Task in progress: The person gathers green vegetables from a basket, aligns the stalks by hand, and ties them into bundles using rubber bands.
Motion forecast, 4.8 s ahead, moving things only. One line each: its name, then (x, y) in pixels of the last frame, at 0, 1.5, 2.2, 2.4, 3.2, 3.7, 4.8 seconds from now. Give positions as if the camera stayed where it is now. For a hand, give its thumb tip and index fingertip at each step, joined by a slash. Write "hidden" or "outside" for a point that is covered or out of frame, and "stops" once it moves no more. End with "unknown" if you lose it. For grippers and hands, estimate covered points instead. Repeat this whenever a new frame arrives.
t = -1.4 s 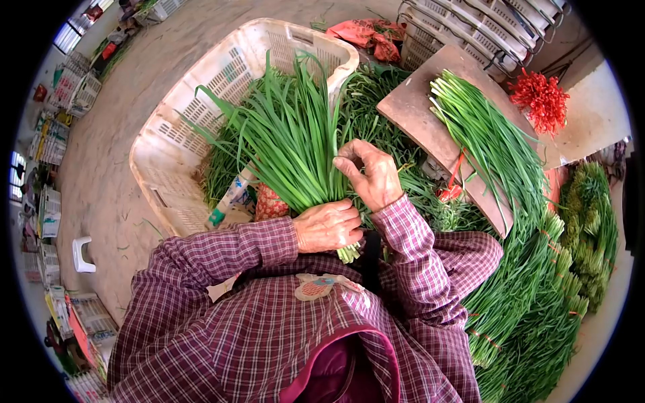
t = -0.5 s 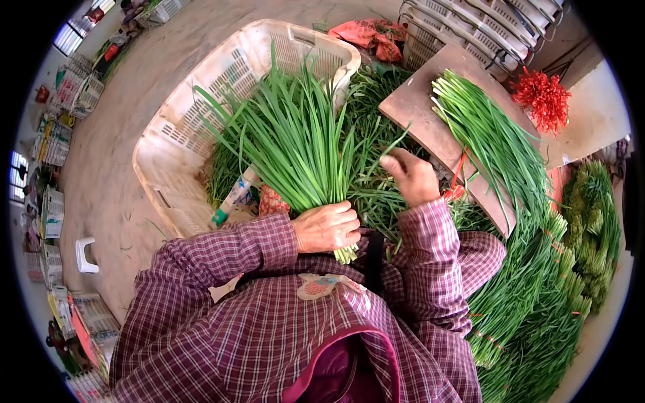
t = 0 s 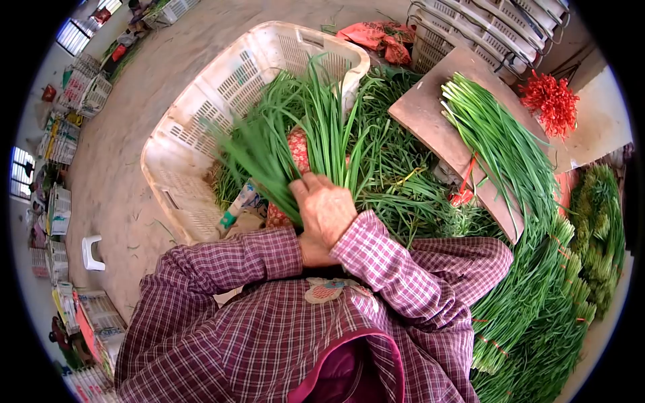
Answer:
bunch of green garlic chives: (304, 171) (301, 179) (262, 53) outside (470, 83) (568, 103) (511, 103)
left hand: (353, 253)/(361, 239) (356, 253)/(370, 242) outside unknown
right hand: (304, 198)/(303, 185) (318, 191)/(325, 192) (452, 170)/(447, 164) (484, 161)/(481, 147) (360, 141)/(506, 25) (555, 129)/(584, 77) (515, 109)/(521, 80)

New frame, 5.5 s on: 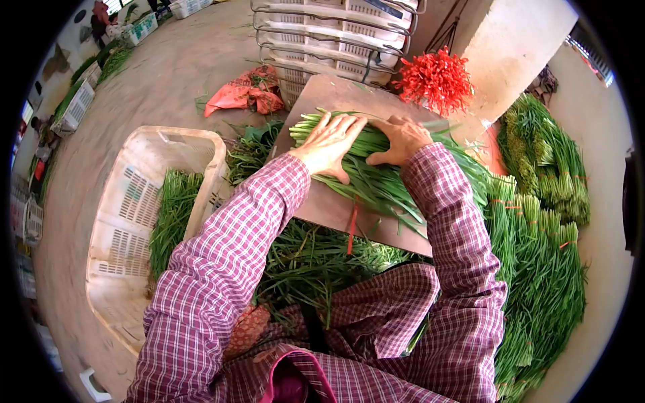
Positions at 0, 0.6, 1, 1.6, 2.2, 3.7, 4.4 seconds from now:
bunch of green garlic chives: (378, 161) (395, 170) (401, 170) (402, 165) (405, 158) (394, 167) (420, 175)
red tie band: (352, 228) (352, 228) (352, 228) (330, 231) (364, 145) (362, 171) (358, 173)
left hand: (343, 178)/(363, 117) (343, 180)/(365, 115) (343, 188)/(378, 128) (347, 176)/(375, 128) (346, 170)/(360, 107) (358, 107)/(353, 101) (365, 135)/(362, 130)
right hand: (371, 164)/(373, 121) (369, 162)/(378, 125) (372, 157)/(381, 125) (343, 225)/(340, 217) (367, 123)/(372, 120) (362, 157)/(368, 152) (364, 156)/(370, 151)

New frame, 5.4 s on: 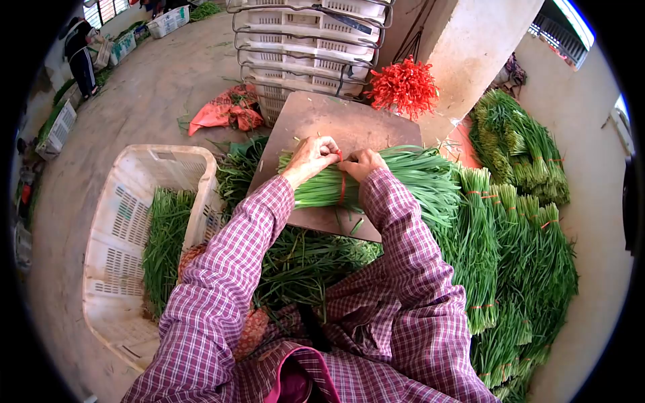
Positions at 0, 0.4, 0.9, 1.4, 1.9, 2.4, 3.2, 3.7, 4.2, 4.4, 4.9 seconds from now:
bunch of green garlic chives: (378, 179) (377, 179) (377, 177) (374, 175) (377, 174) (360, 175) (342, 175) (345, 183) (343, 183) (335, 178) (386, 128)
red tie band: (343, 184) (344, 184) (344, 178) (342, 174) (343, 171) hidden hidden hidden hidden hidden (399, 125)
left hand: (337, 158)/(335, 157) (334, 161)/(336, 158) (339, 185)/(336, 158) (338, 186)/(334, 160) (338, 185)/(333, 157) (335, 204)/(329, 154) (339, 152)/(334, 155) (337, 173)/(334, 175) (335, 172)/(333, 169) (324, 144)/(320, 134) (263, 113)/(301, 158)
right hand: (339, 165)/(345, 163) (338, 165)/(344, 164) (340, 164)/(354, 163) (342, 164)/(349, 158) (348, 154)/(351, 155) (337, 151)/(338, 154) (358, 130)/(360, 135) (426, 90)/(427, 97) (353, 154)/(355, 155) (367, 142)/(363, 139) (434, 83)/(426, 72)

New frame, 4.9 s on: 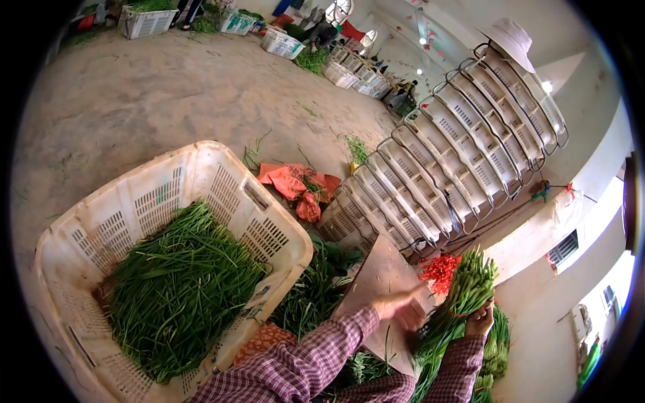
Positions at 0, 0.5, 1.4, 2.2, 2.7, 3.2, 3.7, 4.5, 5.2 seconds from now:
bunch of green garlic chives: (453, 312) (428, 272) (440, 298) (442, 327) (430, 342) (423, 337) (441, 345) (432, 341) (427, 342)
red tie band: (462, 314) (415, 322) (417, 327) (427, 332) (410, 339) (410, 337) (414, 338) stops
left hand: (426, 281)/(424, 317) (435, 289)/(434, 278) (441, 333)/(441, 315) (474, 320)/(457, 298) (420, 342)/(421, 335) (435, 294)/(427, 284) (410, 348)/(426, 322) (401, 333)/(417, 318) (426, 312)/(407, 300)
right hand: (492, 302)/(492, 296) (446, 317)/(442, 315) (440, 324)/(436, 323) (432, 348)/(433, 344) (415, 355)/(413, 353) (413, 355)/(411, 352) (448, 333)/(445, 329) (437, 313)/(435, 309) (432, 314)/(427, 311)

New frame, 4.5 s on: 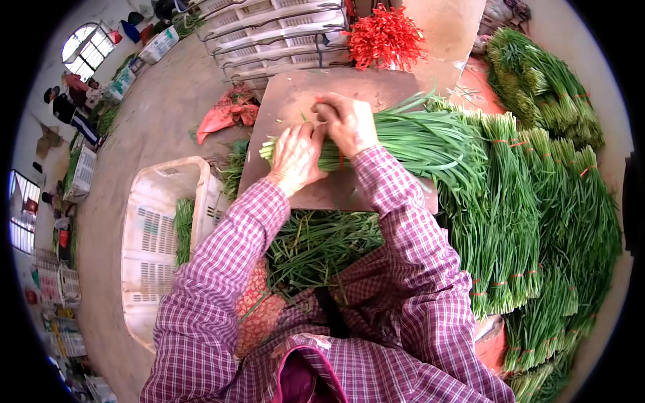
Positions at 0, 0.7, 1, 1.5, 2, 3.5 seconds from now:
bunch of green garlic chives: (383, 143) (378, 149) (387, 145) (378, 149) (385, 158) (517, 159)
red tie band: (341, 156) (349, 157) (348, 153) (341, 164) (331, 144) (516, 138)
left hand: (323, 163)/(320, 131) (291, 123)/(299, 120) (330, 170)/(315, 129) (336, 194)/(326, 168) (345, 189)/(334, 155) (309, 143)/(299, 90)
right hand: (320, 106)/(317, 103) (335, 110)/(329, 110) (345, 104)/(338, 103) (336, 111)/(329, 114) (330, 146)/(327, 149) (517, 155)/(537, 132)

